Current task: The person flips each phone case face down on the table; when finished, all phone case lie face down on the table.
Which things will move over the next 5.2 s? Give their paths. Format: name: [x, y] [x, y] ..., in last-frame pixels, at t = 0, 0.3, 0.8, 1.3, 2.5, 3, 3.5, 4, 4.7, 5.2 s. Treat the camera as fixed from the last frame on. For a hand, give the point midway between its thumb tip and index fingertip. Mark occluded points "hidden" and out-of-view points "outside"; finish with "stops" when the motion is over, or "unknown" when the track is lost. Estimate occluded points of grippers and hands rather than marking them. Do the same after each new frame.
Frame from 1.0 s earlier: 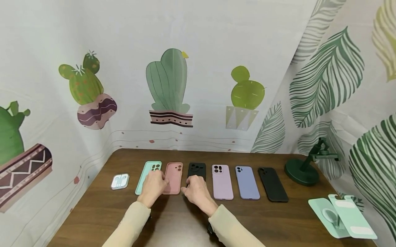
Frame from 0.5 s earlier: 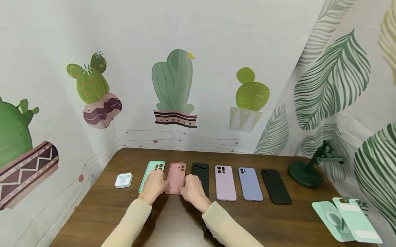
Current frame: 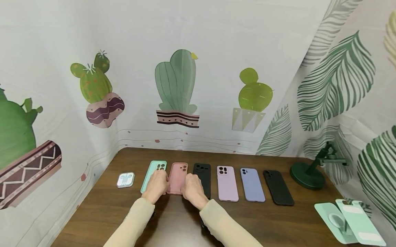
left hand: [167, 186] [168, 185] [171, 184] [176, 181] [181, 181] [173, 177] [170, 179] [169, 183] [169, 184] [160, 179]
right hand: [186, 189] [186, 189] [186, 189] [185, 186] [183, 181] [179, 192] [181, 193] [186, 193] [187, 193] [179, 183]

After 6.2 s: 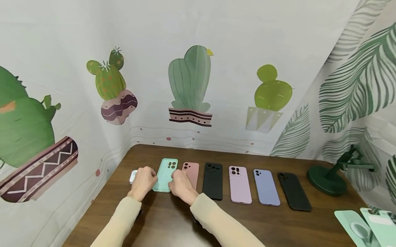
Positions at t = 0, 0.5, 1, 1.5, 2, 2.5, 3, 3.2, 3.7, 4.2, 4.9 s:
left hand: [154, 180] [155, 180] [155, 181] [161, 180] [166, 178] [166, 178] [160, 174] [158, 174] [156, 175] [155, 178] [155, 181]
right hand: [174, 184] [173, 186] [170, 183] [171, 183] [166, 181] [159, 180] [162, 189] [162, 191] [163, 193] [168, 191] [169, 191]

